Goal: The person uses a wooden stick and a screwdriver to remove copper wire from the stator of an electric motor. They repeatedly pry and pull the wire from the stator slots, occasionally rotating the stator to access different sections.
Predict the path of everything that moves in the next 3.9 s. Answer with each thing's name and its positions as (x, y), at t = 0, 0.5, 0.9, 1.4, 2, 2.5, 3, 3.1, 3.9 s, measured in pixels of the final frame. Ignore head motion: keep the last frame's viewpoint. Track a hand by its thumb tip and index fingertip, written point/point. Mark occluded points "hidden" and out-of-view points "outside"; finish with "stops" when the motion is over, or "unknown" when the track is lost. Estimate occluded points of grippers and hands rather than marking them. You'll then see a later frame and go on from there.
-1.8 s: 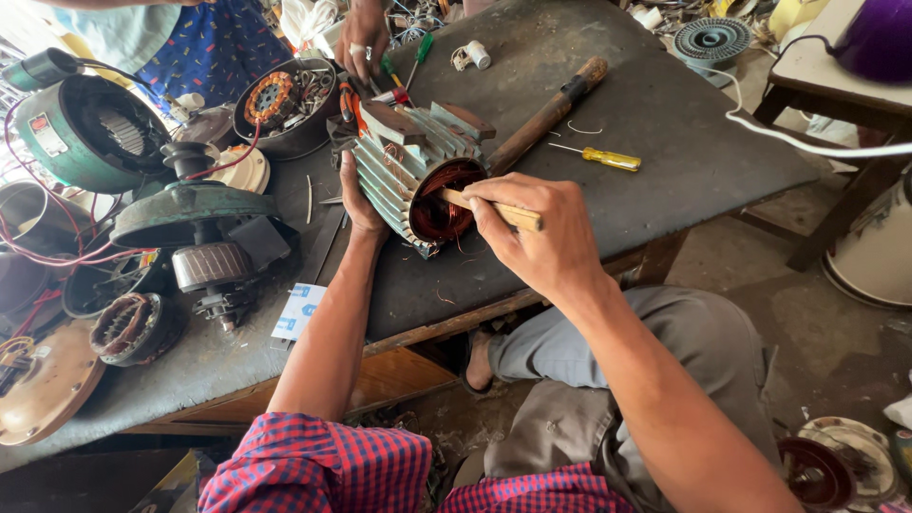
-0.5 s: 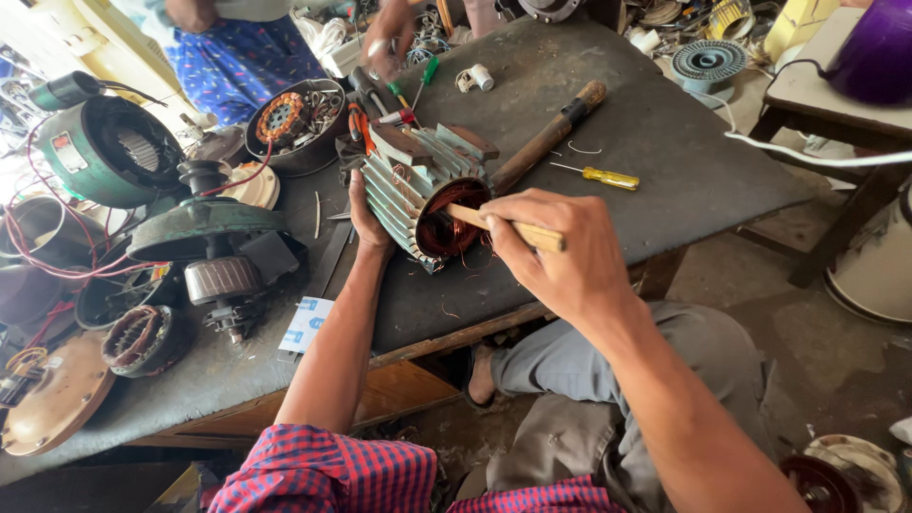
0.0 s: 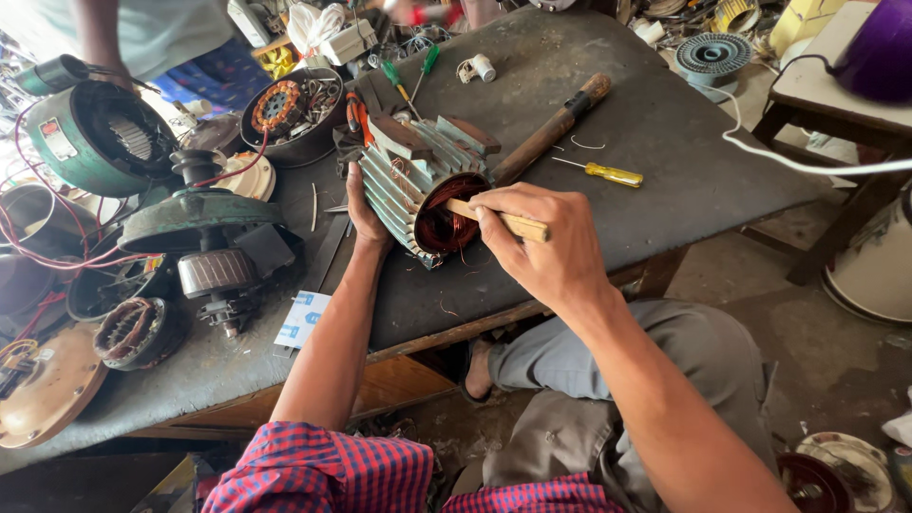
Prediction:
wooden stick: (496, 218) (495, 228) (509, 250) (514, 255) (667, 184) (559, 150) stops
finned motor stator with copper windings: (422, 185) (422, 186) (426, 187) (431, 191) (440, 197) (446, 204) (451, 206) (452, 207) (464, 207)
left hand: (349, 169)/(384, 160) (347, 170)/(384, 158) (350, 168)/(385, 156) (354, 172)/(387, 156) (361, 177)/(394, 162) (363, 182)/(400, 170) (364, 188)/(399, 169) (364, 190)/(399, 171) (377, 189)/(413, 173)
right hand: (480, 209)/(475, 200) (477, 218)/(472, 206) (502, 250)/(495, 233) (511, 252)/(505, 239) (703, 183)/(688, 170) (570, 214)/(555, 195) (464, 276)/(480, 262) (468, 268)/(480, 274) (476, 265)/(482, 253)

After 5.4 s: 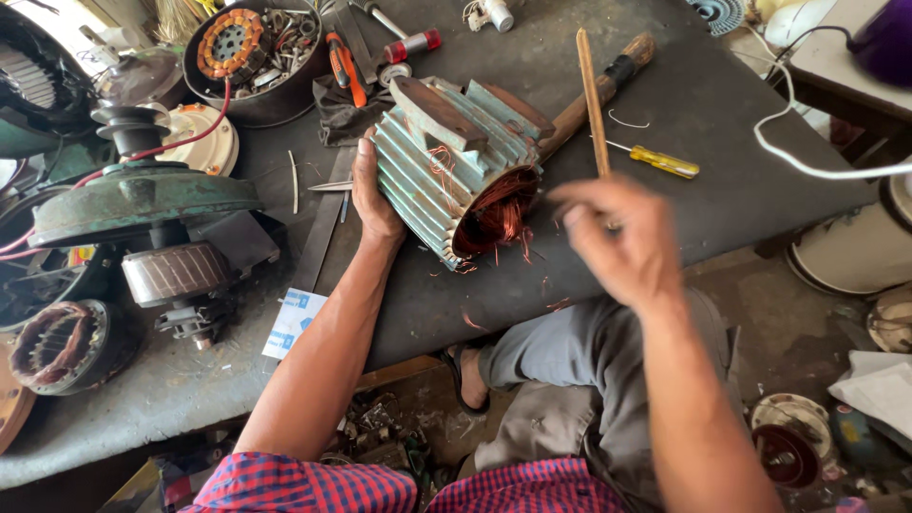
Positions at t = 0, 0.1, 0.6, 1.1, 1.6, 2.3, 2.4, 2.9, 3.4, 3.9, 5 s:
yellow-handled screwdriver: (648, 157) (648, 157) (663, 185) (515, 288) (510, 295) (511, 297) (509, 299) (511, 296) (508, 301) (492, 290) (493, 288)
right hand: (573, 213)/(562, 194) (628, 175)/(628, 153) (637, 193)/(669, 154) (491, 277)/(500, 274) (490, 288)/(498, 288) (490, 287)/(496, 287) (489, 288)/(494, 288) (492, 285)/(496, 287) (488, 294)/(494, 293) (481, 310)/(485, 308) (482, 269)/(481, 277)

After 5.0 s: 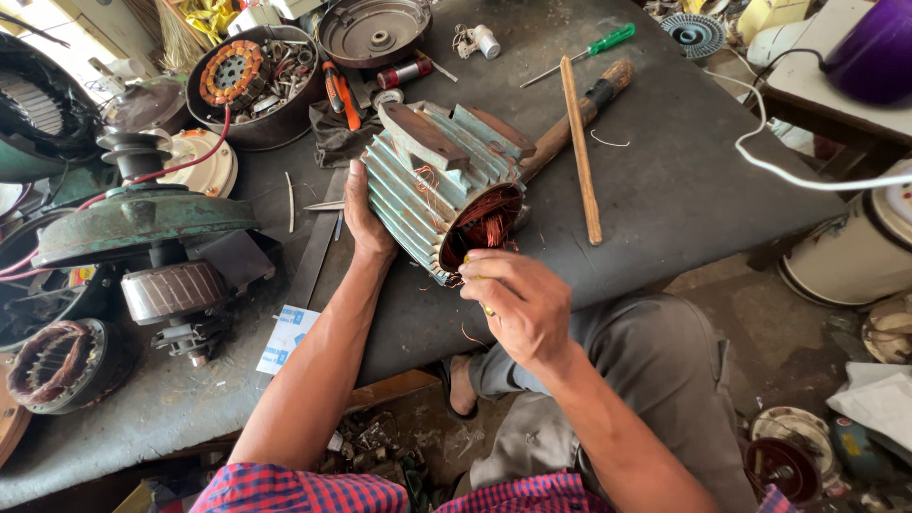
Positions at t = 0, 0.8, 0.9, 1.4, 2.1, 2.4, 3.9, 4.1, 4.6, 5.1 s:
wooden stick: (580, 150) (580, 150) (580, 150) (580, 150) (580, 150) (580, 150) (709, 315) (614, 323) (551, 307) (540, 301)
yellow-handled screwdriver: (484, 302) (480, 231) (477, 226) (459, 208) (460, 209) (568, 200) (652, 129) stops
finned motor stator with copper windings: (442, 190) (435, 180) (433, 177) (417, 167) (409, 165) (412, 165) (416, 170) stops
left hand: (347, 166)/(383, 156) (347, 160)/(381, 147) (346, 159)/(382, 142) (334, 147)/(371, 125) (327, 143)/(367, 125) (327, 147)/(365, 129) (330, 148)/(364, 131) (332, 147)/(368, 133) stops
right hand: (475, 285)/(473, 292) (459, 232)/(474, 223) (458, 231)/(473, 220) (443, 212)/(459, 201) (444, 212)/(455, 197) (572, 210)/(589, 196) (713, 298)/(755, 296) (595, 310)/(630, 308) (529, 299)/(556, 296) (518, 293)/(541, 288)

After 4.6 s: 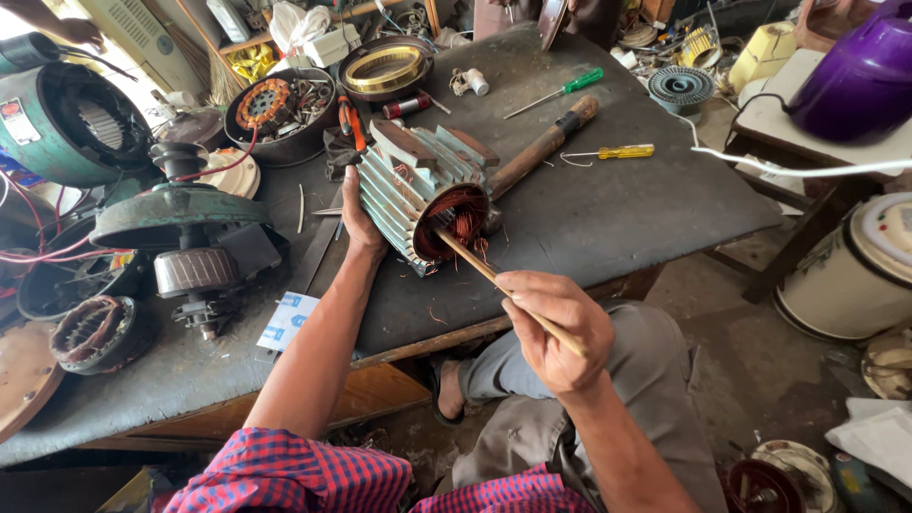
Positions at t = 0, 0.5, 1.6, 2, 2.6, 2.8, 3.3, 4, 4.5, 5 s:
wooden stick: (509, 291) (501, 287) (479, 215) (483, 239) (506, 269) (499, 274) (485, 263) (481, 216) (474, 225) (485, 238)
finned motor stator with copper windings: (422, 194) (422, 195) (403, 184) (400, 183) (404, 188) (406, 188) (407, 187) (404, 187) (396, 180) (404, 174)
left hand: (347, 171)/(381, 154) (346, 172)/(381, 155) (332, 161)/(373, 152) (327, 159)/(368, 150) (330, 163)/(372, 155) (331, 163)/(373, 156) (331, 166)/(370, 153) (331, 166)/(363, 155) (329, 165)/(359, 152) (336, 162)/(346, 142)
right hand: (504, 298)/(525, 294) (495, 293)/(513, 287) (467, 208)/(462, 200) (468, 236)/(464, 226) (498, 268)/(494, 256) (490, 277)/(485, 265) (471, 269)/(463, 253) (459, 204)/(463, 199) (452, 213)/(451, 206) (467, 224)/(467, 214)

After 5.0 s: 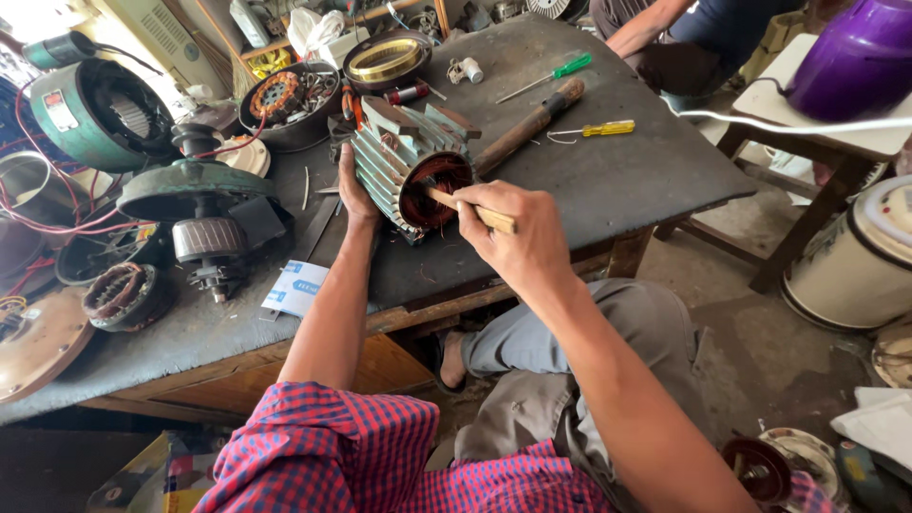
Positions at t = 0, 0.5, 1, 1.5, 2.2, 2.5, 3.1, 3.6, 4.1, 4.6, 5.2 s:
wooden stick: (472, 209) (466, 198) (479, 213) (473, 208) (496, 208) (489, 207) (469, 213) (482, 230) (472, 208) (482, 210) (493, 202)
left hand: (345, 154)/(356, 136) (342, 156)/(368, 144) (342, 153)/(372, 144) (343, 162)/(371, 149) stops
right hand: (458, 201)/(458, 191) (450, 187)/(449, 182) (468, 205)/(466, 195) (458, 196)/(458, 190) (491, 203)/(481, 193) (479, 202)/(473, 186) (455, 207)/(451, 195) (474, 229)/(471, 217) (456, 198)/(456, 190) (465, 201)/(459, 191) (484, 193)/(477, 183)

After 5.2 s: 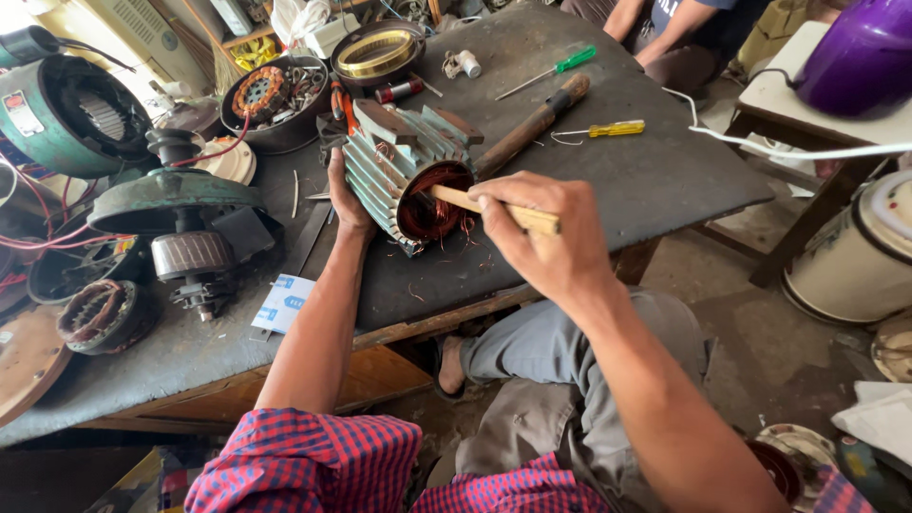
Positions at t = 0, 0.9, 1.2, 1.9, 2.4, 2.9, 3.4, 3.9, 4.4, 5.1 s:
wooden stick: (494, 208) (479, 215) (486, 227) (481, 216) (492, 212) (514, 248) (646, 222) (544, 164) (554, 167) (554, 167)
finned motor stator with copper windings: (406, 175) (410, 175) (411, 177) (410, 177) (416, 178) (419, 180) (421, 182) (430, 188) (433, 194) (440, 197)
left hand: (332, 154)/(370, 146) (333, 154)/(371, 144) (334, 152)/(373, 141) (334, 155)/(373, 141) (337, 158)/(376, 147) (339, 160)/(376, 143) (340, 162)/(376, 149) (346, 166)/(383, 156) (348, 172)/(384, 160) (353, 176)/(390, 160)
right hand: (485, 199)/(478, 187) (464, 206)/(457, 195) (478, 224)/(471, 208) (464, 205)/(462, 193) (481, 202)/(470, 190) (516, 249)/(503, 232) (652, 210)/(631, 199) (573, 203)/(546, 179) (440, 236)/(448, 235) (453, 242)/(473, 248)

